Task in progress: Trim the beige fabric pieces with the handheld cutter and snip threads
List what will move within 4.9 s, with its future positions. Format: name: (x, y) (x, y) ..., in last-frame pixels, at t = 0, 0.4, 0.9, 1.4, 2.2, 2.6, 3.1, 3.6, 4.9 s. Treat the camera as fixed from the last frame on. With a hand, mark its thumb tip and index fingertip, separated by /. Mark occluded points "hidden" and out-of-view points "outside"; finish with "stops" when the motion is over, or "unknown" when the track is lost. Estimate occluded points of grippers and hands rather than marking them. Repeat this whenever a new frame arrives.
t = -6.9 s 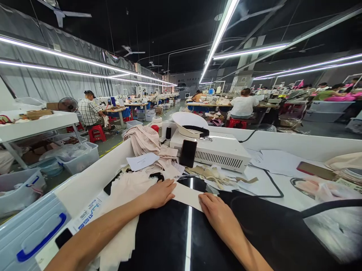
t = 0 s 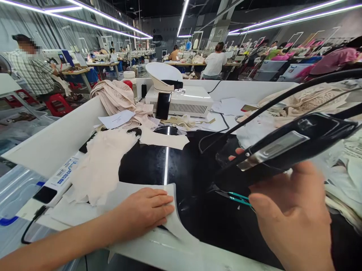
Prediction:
beige curved fabric piece: (153, 206) (150, 207) (145, 205) (142, 203) (141, 203) stops
black corded handheld cutter: (274, 154) (261, 151) (234, 151) (232, 152) (231, 151) (230, 151) (228, 151) (228, 150) (222, 151)
left hand: (167, 219)/(174, 209) (183, 216)/(183, 207) (186, 217)/(184, 205) (185, 215)/(183, 204) (181, 213)/(180, 203) stops
right hand: (242, 180)/(264, 150) (214, 154)/(238, 139) (201, 155)/(210, 146) (200, 157)/(208, 146) (197, 157)/(207, 146) (197, 157)/(207, 146) (197, 156)/(205, 145) (197, 155)/(206, 146) (192, 158)/(199, 147)

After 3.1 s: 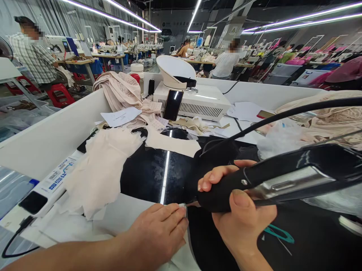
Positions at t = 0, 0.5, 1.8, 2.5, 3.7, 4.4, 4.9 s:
beige curved fabric piece: (143, 215) (142, 215) (141, 217) (140, 218) (142, 218) (139, 208) (139, 207)
black corded handheld cutter: (280, 180) (279, 179) (271, 180) (269, 180) (319, 187) hidden hidden
left hand: (190, 235)/(187, 219) (188, 234)/(187, 219) (189, 233)/(186, 218) (190, 232)/(186, 218) (175, 218)/(177, 210) (190, 268)/(189, 253) (187, 265)/(184, 249)
right hand: (230, 180)/(235, 163) (230, 179)/(236, 164) (222, 183)/(227, 165) (222, 183)/(226, 164) (253, 185)/(256, 167) outside/(295, 224) outside/(286, 226)

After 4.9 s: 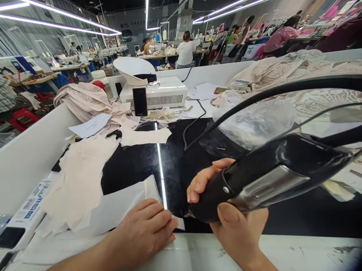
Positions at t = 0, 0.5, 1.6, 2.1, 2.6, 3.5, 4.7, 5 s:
black corded handheld cutter: (265, 183) (268, 184) (272, 190) (262, 196) (241, 183) (237, 176) (237, 183) (243, 181)
left hand: (178, 232)/(176, 221) (178, 229)/(177, 220) (176, 226)/(174, 216) (169, 223)/(170, 216) (166, 221)/(169, 214) (166, 220)/(170, 214) (166, 218)/(169, 212) (163, 218)/(168, 210)
right hand: (218, 201)/(216, 168) (212, 196)/(213, 168) (214, 199)/(217, 174) (224, 207)/(221, 172) (214, 195)/(214, 164) (203, 186)/(207, 162) (208, 197)/(208, 167) (205, 194)/(208, 168)

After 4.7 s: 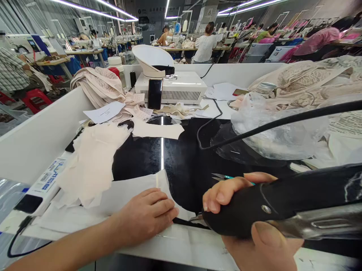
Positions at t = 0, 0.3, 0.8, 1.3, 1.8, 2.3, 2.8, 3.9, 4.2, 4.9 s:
beige curved fabric piece: (139, 190) (138, 191) (154, 195) (154, 195) (158, 202) (156, 215) (151, 212) stops
black corded handheld cutter: (303, 205) (310, 203) (337, 197) (333, 201) (305, 167) (280, 171) (258, 172) (239, 169) (245, 171) (255, 175)
left hand: (175, 216)/(178, 211) (174, 217)/(178, 209) (154, 201)/(162, 194) (154, 200)/(162, 195) (152, 202)/(160, 202) (179, 211)/(181, 203) (171, 211)/(183, 201) (171, 214)/(196, 201) (172, 217)/(193, 202) (171, 219)/(183, 204)
right hand: (258, 214)/(250, 177) (253, 209)/(247, 177) (270, 207)/(263, 174) (267, 202)/(262, 176) (259, 166)/(258, 152) (241, 173)/(242, 163) (227, 175)/(223, 165) (210, 176)/(209, 167) (213, 180)/(213, 170) (217, 177)/(223, 166)

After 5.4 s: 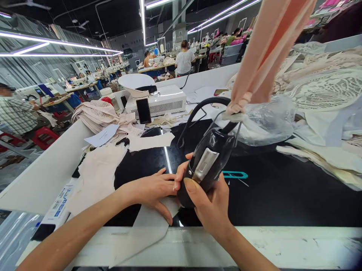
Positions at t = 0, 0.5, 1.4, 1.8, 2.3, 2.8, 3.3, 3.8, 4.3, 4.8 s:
black corded handheld cutter: (205, 166) (202, 169) (225, 147) (223, 161) (230, 178) (235, 176) (184, 141) (182, 141) (190, 142) (187, 146)
left hand: (170, 220)/(193, 200) (171, 229)/(189, 202) (163, 210)/(164, 212) (154, 204)/(164, 204) (158, 194)/(164, 195) (157, 196)/(164, 194) (157, 197)/(165, 195) (156, 196)/(164, 194) (157, 198)/(164, 197) (157, 198)/(163, 199)
right hand: (181, 174)/(185, 160) (177, 179)/(183, 163) (188, 166)/(196, 150) (192, 173)/(194, 156) (211, 183)/(207, 163) (222, 176)/(213, 160) (163, 150)/(171, 140) (160, 153)/(169, 142) (166, 153)/(174, 143) (163, 156)/(172, 147)

